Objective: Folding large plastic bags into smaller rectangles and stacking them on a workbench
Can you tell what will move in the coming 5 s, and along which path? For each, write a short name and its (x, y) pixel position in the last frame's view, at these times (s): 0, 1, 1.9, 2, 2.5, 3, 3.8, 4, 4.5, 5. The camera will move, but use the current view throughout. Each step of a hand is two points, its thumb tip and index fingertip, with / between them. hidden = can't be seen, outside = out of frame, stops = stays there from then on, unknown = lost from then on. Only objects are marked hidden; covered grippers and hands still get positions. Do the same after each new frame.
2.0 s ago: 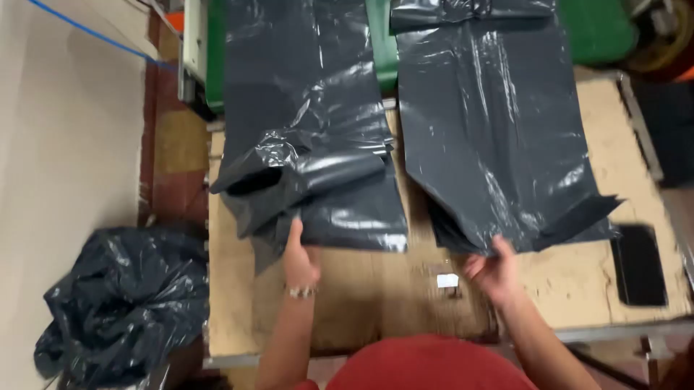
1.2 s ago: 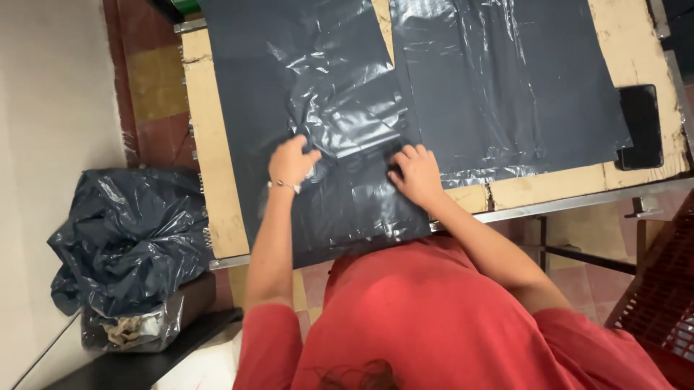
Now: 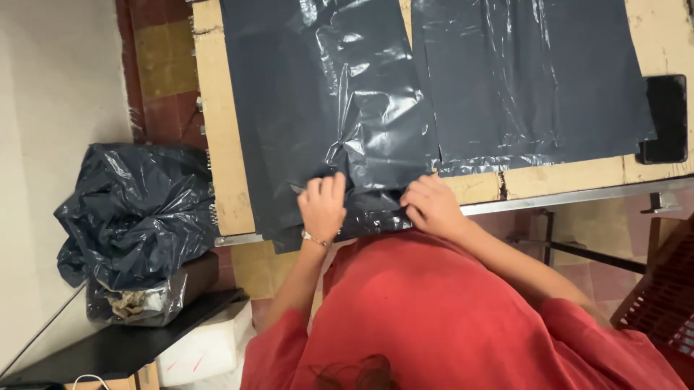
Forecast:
black plastic bag bundle: (331, 114) (320, 91) (303, 50) (319, 68) (327, 108) (294, 96) (333, 72) (333, 70) (337, 68) (332, 89)
left hand: (338, 192)/(340, 175) (377, 177)/(357, 143) (293, 222)/(280, 199) (267, 236)/(264, 212) (218, 250)/(228, 225) (106, 130)/(140, 140) (275, 95)/(245, 82) (340, 76)/(320, 48) (328, 58)/(322, 49) (231, 65)/(279, 66)
right hand: (404, 205)/(406, 206) (389, 101)/(421, 91) (388, 106)/(389, 89) (417, 126)/(407, 108) (455, 159)/(431, 139) (463, 115)/(464, 116) outside outside outside (394, 42)/(392, 35)

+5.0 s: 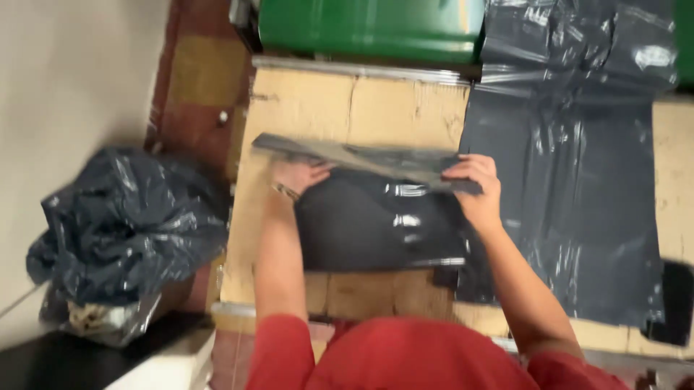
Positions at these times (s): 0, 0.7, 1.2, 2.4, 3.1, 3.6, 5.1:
black plastic bag bundle: (374, 200) (369, 227) (371, 264) (339, 244) stops
black plastic bag bundle: (564, 152) (564, 152) (564, 152) (556, 212) (586, 226) (564, 219) (585, 204)
left hand: (280, 143)/(324, 152) (317, 253)/(307, 238) (367, 312)/(363, 306) (432, 266)/(454, 250) (494, 255)/(505, 255) (470, 276)/(480, 245) (480, 265)/(501, 264)
right hand: (446, 181)/(446, 175) (445, 280)/(436, 247) (359, 332)/(356, 320) (480, 292)/(491, 280) (474, 335)/(475, 321) (532, 302)/(538, 299) (490, 324)/(502, 301)

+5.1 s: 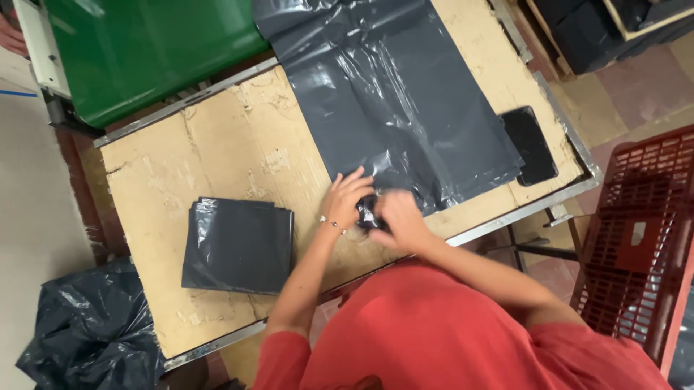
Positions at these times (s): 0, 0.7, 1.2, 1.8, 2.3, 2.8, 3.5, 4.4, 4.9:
black plastic bag bundle: (390, 103) (378, 172) (369, 143) (366, 129) (368, 136) (457, 266) (388, 261) (368, 127) (364, 169)
left hand: (359, 198)/(373, 188) (345, 348)/(368, 343) (311, 166)/(304, 167) (311, 163)/(300, 153) (309, 163)/(297, 149) outside (325, 363)/(322, 357) (316, 150)/(299, 140) (260, 155)/(288, 160)
right hand: (366, 241)/(374, 217) (621, 283)/(552, 239) (444, 151)/(447, 145) (418, 128)/(423, 117) (430, 173)/(425, 167) (646, 338)/(607, 306) (582, 246)/(609, 223) (387, 68)/(386, 33) (438, 149)/(432, 150)

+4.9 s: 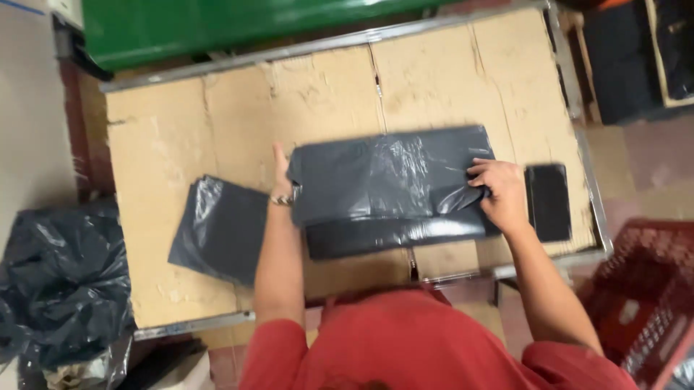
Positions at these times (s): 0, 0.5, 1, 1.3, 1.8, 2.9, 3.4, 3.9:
black plastic bag bundle: (220, 230) (220, 230) (220, 230) (220, 230) (220, 230) (220, 230) (240, 224) (271, 297)
black plastic bag bundle: (396, 190) (391, 190) (397, 198) (395, 201) (409, 204) (405, 230) (248, 223) (280, 294)
left hand: (285, 142)/(311, 152) (357, 260)/(346, 221) (375, 266)/(372, 263) (376, 261)/(372, 259) (385, 287)/(378, 286) (346, 243)/(335, 231) (199, 210)/(178, 209) (246, 295)/(246, 276)
right hand: (476, 185)/(471, 186) (472, 221)/(468, 211) (387, 275)/(387, 233) (377, 270)/(377, 241) (381, 286)/(382, 251) (399, 230)/(409, 218) (278, 240)/(286, 221) (303, 300)/(306, 243)

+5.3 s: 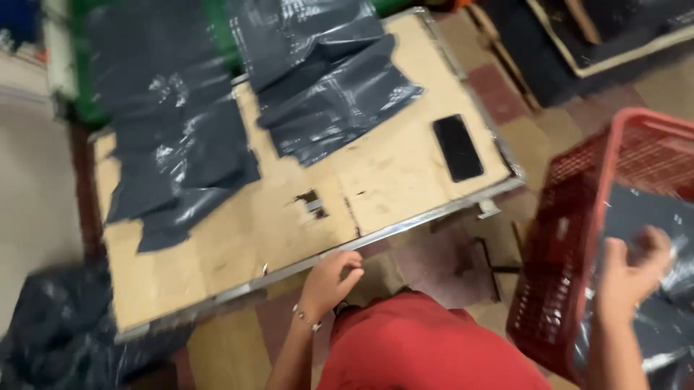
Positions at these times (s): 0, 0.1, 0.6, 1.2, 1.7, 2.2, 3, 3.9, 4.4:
black plastic bag bundle: (173, 119) (173, 119) (149, 148) (79, 160) (159, 192) (156, 205) (139, 220) (146, 210) (98, 203)
left hand: (359, 269)/(360, 262) (350, 275)/(350, 270) (234, 328)/(239, 320) (256, 237)/(265, 236) (153, 279)/(161, 280) (186, 255)/(185, 261) (170, 297)/(167, 308) (153, 279)/(127, 270) (153, 296)/(151, 282)
right hand: (608, 245)/(634, 234) (493, 217)/(494, 201) (253, 166)/(264, 161) (165, 189)/(171, 186) (271, 209)/(283, 196) (246, 191)/(253, 176) (261, 248)/(258, 245) (255, 215)/(270, 204) (226, 193)/(221, 178)

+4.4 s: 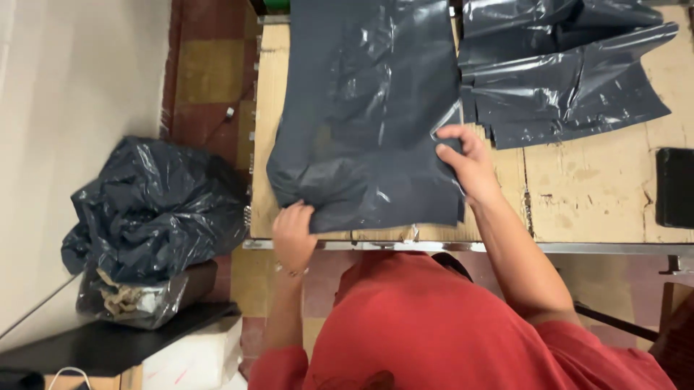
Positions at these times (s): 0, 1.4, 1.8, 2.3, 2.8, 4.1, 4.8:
black plastic bag bundle: (369, 119) (384, 82) (383, 87) (380, 133) (387, 135) (351, 180) (368, 164)
black plastic bag bundle: (561, 65) (561, 65) (561, 65) (561, 65) (561, 65) (561, 65) (546, 33)
left hand: (310, 223)/(313, 209) (306, 115)/(295, 111) (392, 105)/(383, 93) (279, 116)/(294, 114) (373, 138)/(360, 112) (302, 176)/(296, 177) (472, 82)/(457, 85)
right hand: (444, 149)/(444, 129) (435, 47)/(447, 16) (414, 46)/(415, 22) (437, 156)/(437, 155) (370, 148)/(372, 124) (461, 188)/(453, 184) (628, 56)/(636, 52)

